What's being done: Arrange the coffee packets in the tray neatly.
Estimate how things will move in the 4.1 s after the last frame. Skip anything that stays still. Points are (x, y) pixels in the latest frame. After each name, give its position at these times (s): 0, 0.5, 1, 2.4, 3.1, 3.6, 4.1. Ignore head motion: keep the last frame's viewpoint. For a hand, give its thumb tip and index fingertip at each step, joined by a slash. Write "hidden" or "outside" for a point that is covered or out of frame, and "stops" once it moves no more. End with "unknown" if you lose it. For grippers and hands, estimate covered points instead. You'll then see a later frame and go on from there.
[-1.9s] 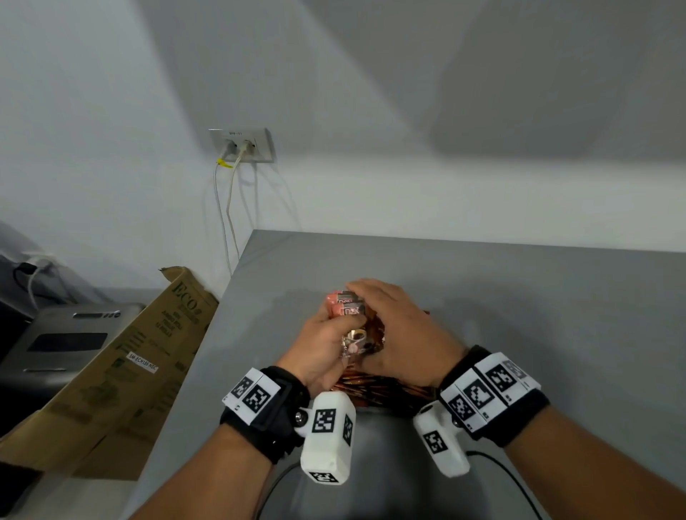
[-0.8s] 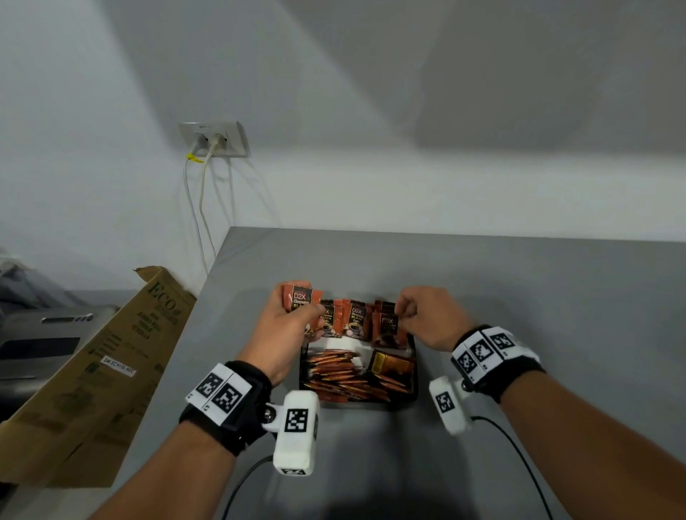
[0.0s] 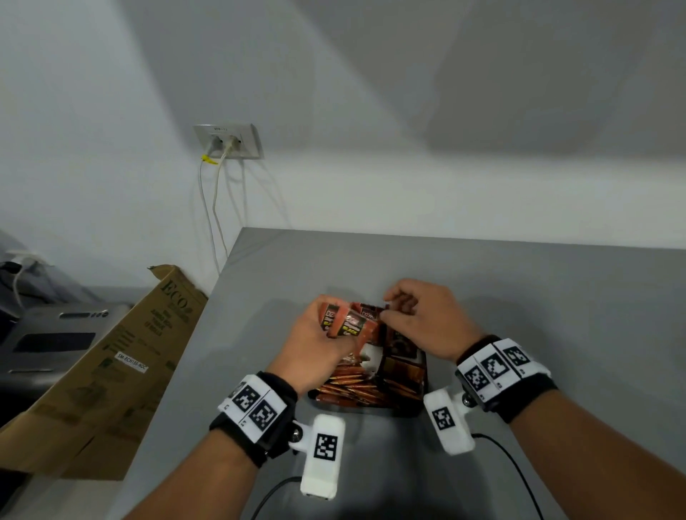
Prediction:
bunch of orange coffee packets: (345, 323) (293, 320) (301, 333) hidden hidden hidden hidden
bunch of orange coffee packets: (404, 373) (404, 373) (404, 373) (391, 365) (395, 367) (403, 343) (353, 316)
left hand: (361, 344)/(350, 312) (305, 326)/(304, 323) (312, 348)/(307, 333) (338, 366)/(348, 338) (353, 367)/(358, 347) (364, 360)/(361, 343) (366, 320)/(382, 309)
right hand: (384, 315)/(385, 304) (374, 317)/(362, 318) (373, 313)/(362, 309) (388, 371)/(396, 367) (396, 369)/(392, 363) (404, 342)/(401, 329) (353, 355)/(357, 282)

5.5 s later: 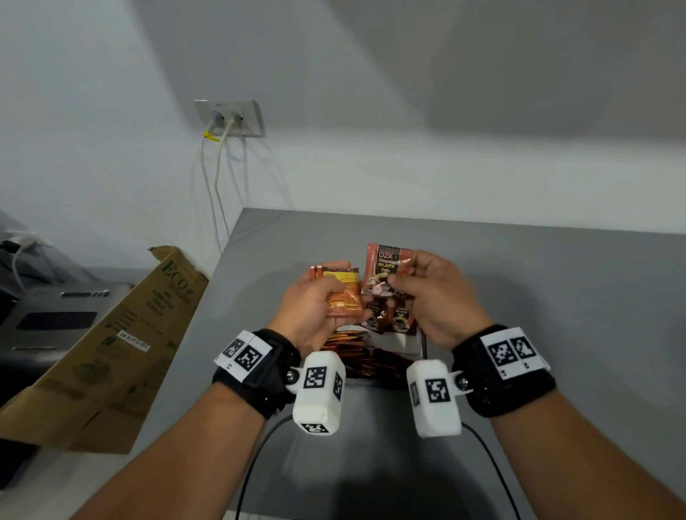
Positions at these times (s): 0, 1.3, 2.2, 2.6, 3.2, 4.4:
bunch of orange coffee packets: (341, 292) (341, 289) (334, 291) (366, 291) (356, 297) (287, 284)
left hand: (344, 284)/(351, 267) (341, 288)/(354, 276) (339, 275)/(346, 275) (345, 299)/(346, 280) (369, 295)/(385, 281) (305, 284)/(292, 266)
right hand: (386, 282)/(383, 264) (389, 282)/(385, 272) (393, 283)/(391, 265) (378, 293)/(381, 270) (349, 334)/(348, 261) (357, 301)/(344, 303)

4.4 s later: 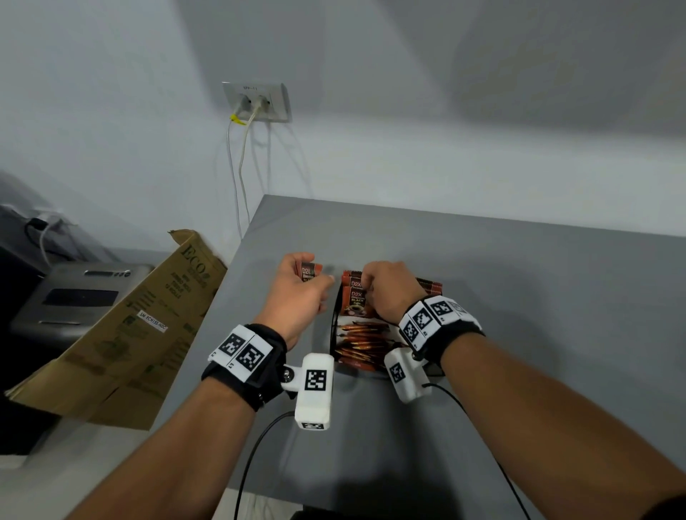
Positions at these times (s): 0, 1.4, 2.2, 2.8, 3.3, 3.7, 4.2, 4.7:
bunch of orange coffee packets: (310, 272) (327, 285) (362, 275) (348, 290) (351, 291) (397, 294) hidden hidden
left hand: (328, 274)/(315, 255) (345, 299)/(342, 279) (394, 289)/(378, 260) (369, 301)/(366, 282) (371, 303)/(369, 285) (404, 320)/(399, 287) (343, 309)/(351, 293) (356, 329)/(339, 299)
right hand: (378, 293)/(365, 295) (412, 302)/(405, 300) (428, 277)/(428, 273) (440, 306)/(434, 304) (437, 303)/(434, 303) (404, 301)/(403, 290) (434, 311)/(429, 311) (368, 321)/(367, 309)

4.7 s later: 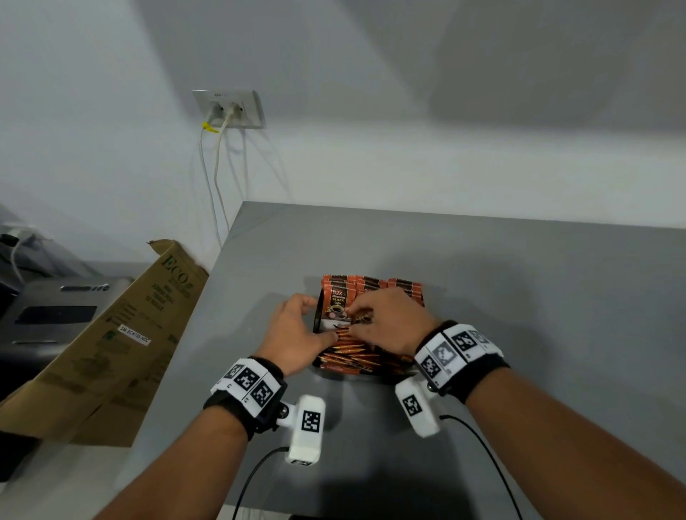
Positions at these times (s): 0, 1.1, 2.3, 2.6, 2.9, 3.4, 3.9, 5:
bunch of orange coffee packets: (361, 317) (334, 311) (349, 294) (353, 293) (336, 297) (336, 304) (337, 291) (362, 292)
left hand: (337, 334)/(320, 304) (337, 328)/(315, 302) (354, 275)/(354, 262) (364, 305)/(367, 274) (345, 302)/(350, 268) (340, 295)/(345, 274) (343, 270)/(356, 287) (354, 286)/(346, 267)
right hand: (348, 325)/(347, 313) (347, 314)/(346, 315) (360, 287)/(363, 278) (378, 262)/(371, 257) (382, 270)/(378, 255) (388, 271)/(385, 270) (379, 272)/(377, 269) (378, 290)/(375, 278)

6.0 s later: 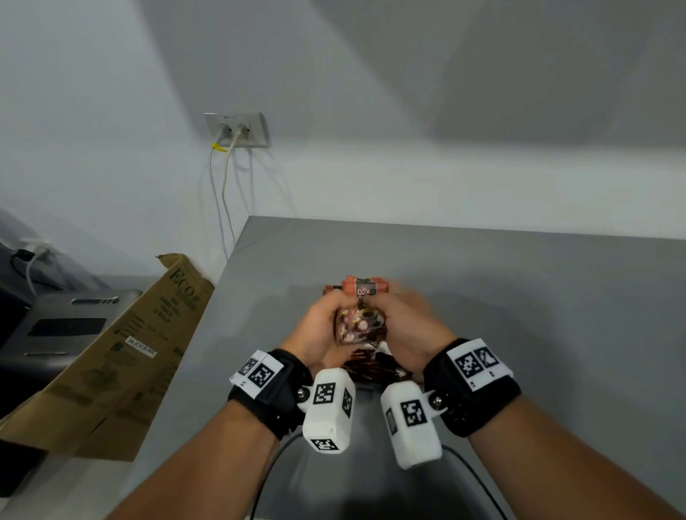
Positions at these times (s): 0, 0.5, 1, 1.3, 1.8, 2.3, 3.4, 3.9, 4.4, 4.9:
bunch of orange coffee packets: (360, 311) (352, 319) (341, 308) (328, 295) (281, 303) (287, 313) (325, 324) (338, 314) (347, 300) (333, 314)
left hand: (359, 301)/(378, 296) (361, 324)/(364, 283) (360, 321)/(351, 272) (347, 311)/(336, 258) (302, 310)/(290, 281) (306, 320)/(300, 295) (336, 342)/(344, 313) (343, 324)/(353, 297) (367, 314)/(360, 287) (350, 322)/(350, 302)
right hand: (360, 298)/(350, 284) (345, 358)/(334, 287) (351, 297)/(349, 272) (341, 288)/(338, 286) (359, 308)/(349, 311) (354, 306)/(346, 308) (390, 352)/(385, 356) (383, 320)/(377, 313) (396, 299)/(390, 295) (418, 321)/(414, 320)

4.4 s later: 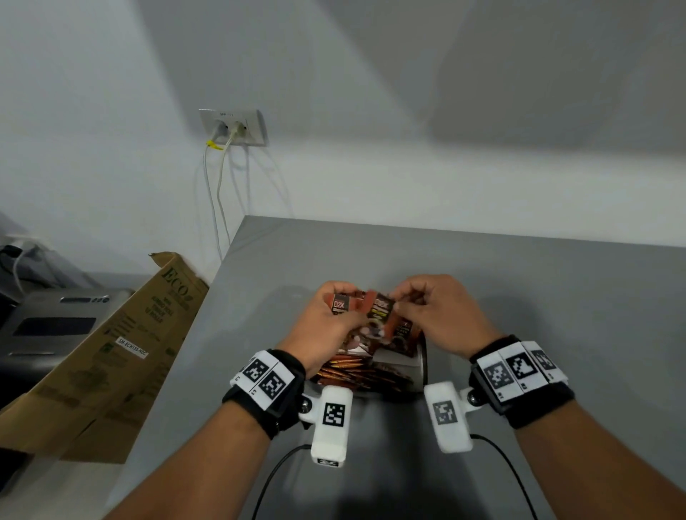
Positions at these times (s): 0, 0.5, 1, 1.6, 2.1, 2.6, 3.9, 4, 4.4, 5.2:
bunch of orange coffee packets: (345, 307) (330, 320) (352, 310) (304, 321) (320, 321) hidden hidden hidden hidden hidden
left hand: (366, 322)/(359, 293) (348, 329)/(349, 308) (369, 340)/(361, 294) (318, 330)/(316, 312) (324, 334)/(329, 313) (311, 333)/(309, 316) (315, 351)/(323, 337) (319, 352)/(328, 334) (332, 362)/(328, 328) (329, 360)/(318, 331)
right hand: (396, 306)/(390, 302) (418, 327)/(413, 326) (371, 319)/(369, 307) (386, 318)/(379, 317) (374, 310)/(369, 313) (354, 313)/(348, 312) (379, 323)/(374, 327) (384, 343)/(378, 341) (349, 358)/(341, 343) (346, 352)/(340, 352)

